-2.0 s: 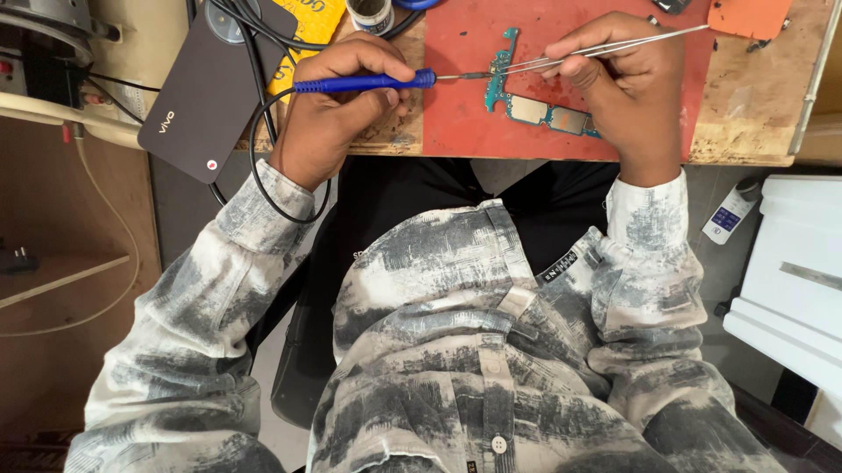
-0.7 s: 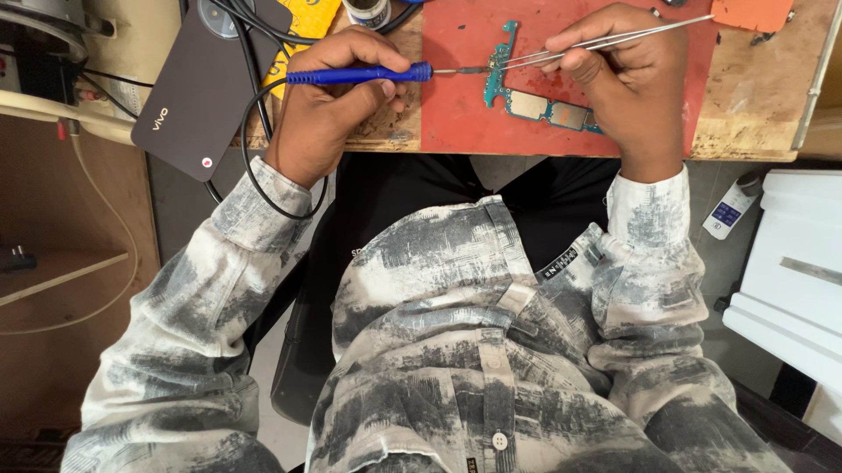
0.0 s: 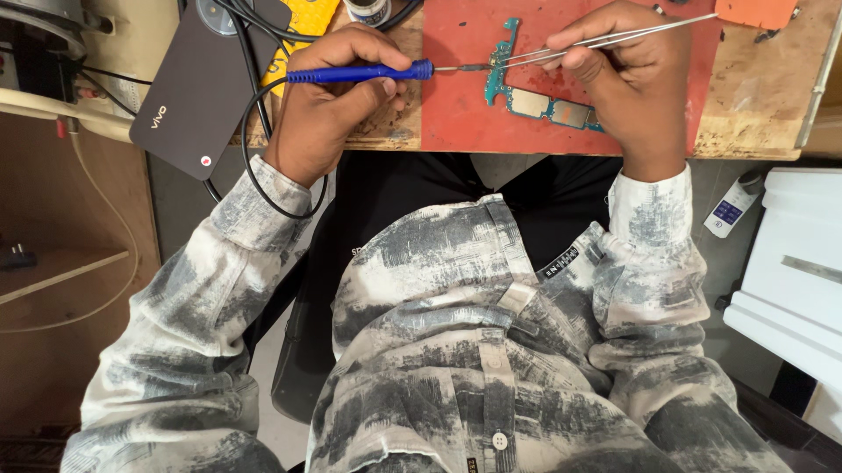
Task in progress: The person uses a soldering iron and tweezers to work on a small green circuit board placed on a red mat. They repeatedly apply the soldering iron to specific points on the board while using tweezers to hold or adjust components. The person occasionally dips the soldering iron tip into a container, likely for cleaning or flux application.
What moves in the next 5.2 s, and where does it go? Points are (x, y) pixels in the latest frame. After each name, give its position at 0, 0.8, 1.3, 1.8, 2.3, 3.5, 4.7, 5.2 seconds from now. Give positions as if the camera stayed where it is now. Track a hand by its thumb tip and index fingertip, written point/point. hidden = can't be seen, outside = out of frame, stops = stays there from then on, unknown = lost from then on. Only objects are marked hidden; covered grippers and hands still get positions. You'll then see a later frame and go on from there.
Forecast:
blue soldering iron: (376, 72) (378, 74) (378, 75) (223, 8) (235, 2) (326, 68) (305, 62) (294, 52)
left hand: (391, 85)/(403, 70) (392, 86)/(403, 73) (390, 87)/(401, 75) (259, 4)/outside (269, 12)/(266, 19) (368, 70)/(350, 43) (356, 65)/(339, 37) (347, 51)/(331, 29)

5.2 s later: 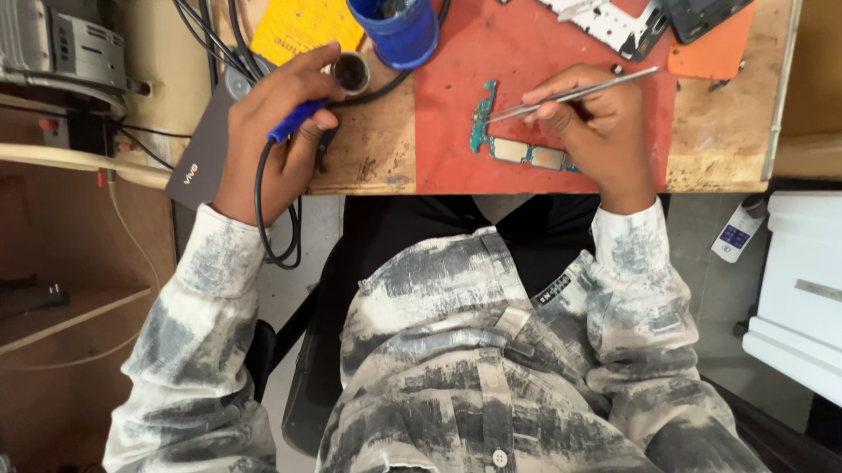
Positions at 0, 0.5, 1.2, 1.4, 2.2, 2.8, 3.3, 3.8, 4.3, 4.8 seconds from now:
blue soldering iron: (300, 116) (298, 118) (291, 108) (291, 106) (233, 87) (371, 125) stops
metal tweezers: (574, 95) (570, 94) (567, 99) (568, 98) (570, 97) (582, 90) (580, 89) (573, 94) (562, 104) (557, 102)
left hand: (344, 112)/(331, 95) (330, 117)/(334, 89) (327, 101)/(328, 84) (329, 100)/(326, 82) (247, 87)/(277, 69) (376, 128)/(382, 111) (389, 134)/(391, 114) stops

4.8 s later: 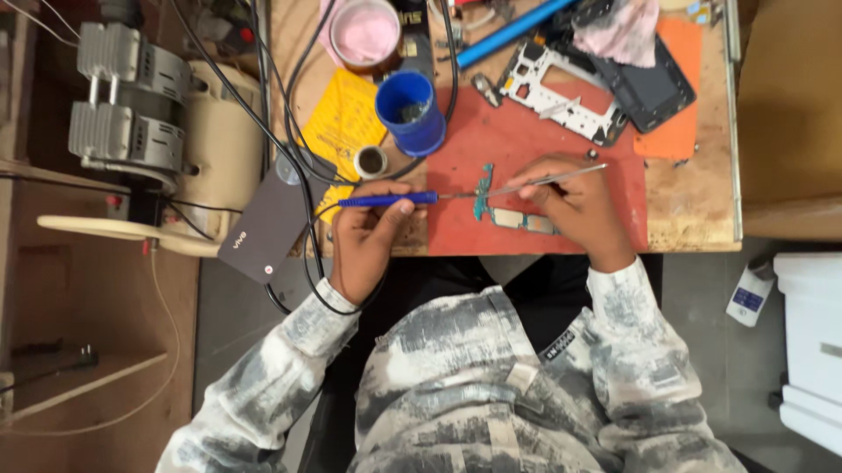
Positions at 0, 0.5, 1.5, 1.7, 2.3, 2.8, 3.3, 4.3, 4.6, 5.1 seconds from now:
left hand: (407, 204)/(407, 189) (406, 206)/(409, 191) (409, 207)/(411, 192) (409, 208)/(411, 192) (410, 206)/(412, 190) (418, 213)/(422, 205) (414, 210)/(417, 198) (417, 202)/(418, 190) (413, 201)/(413, 186) (410, 200)/(410, 184)

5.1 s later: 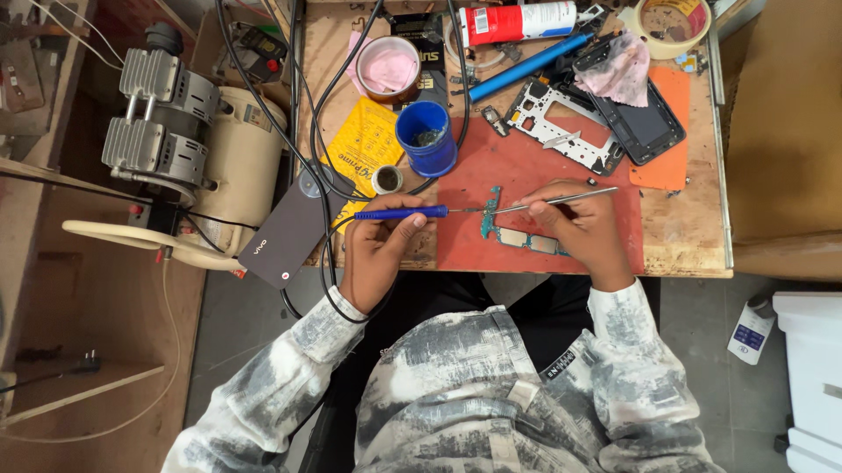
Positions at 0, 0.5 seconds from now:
blue soldering iron: (410, 213) (373, 192)
left hand: (419, 219)/(420, 204) (384, 200)/(380, 183)

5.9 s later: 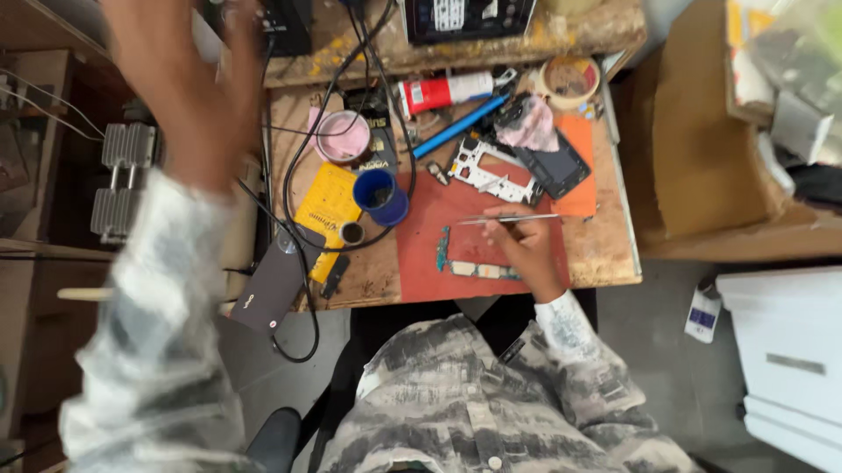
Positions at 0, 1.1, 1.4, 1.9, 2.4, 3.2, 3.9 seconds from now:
metal tweezers: (508, 219) (490, 265) stops
right hand: (490, 221)/(488, 213) (470, 259)/(475, 258) stops

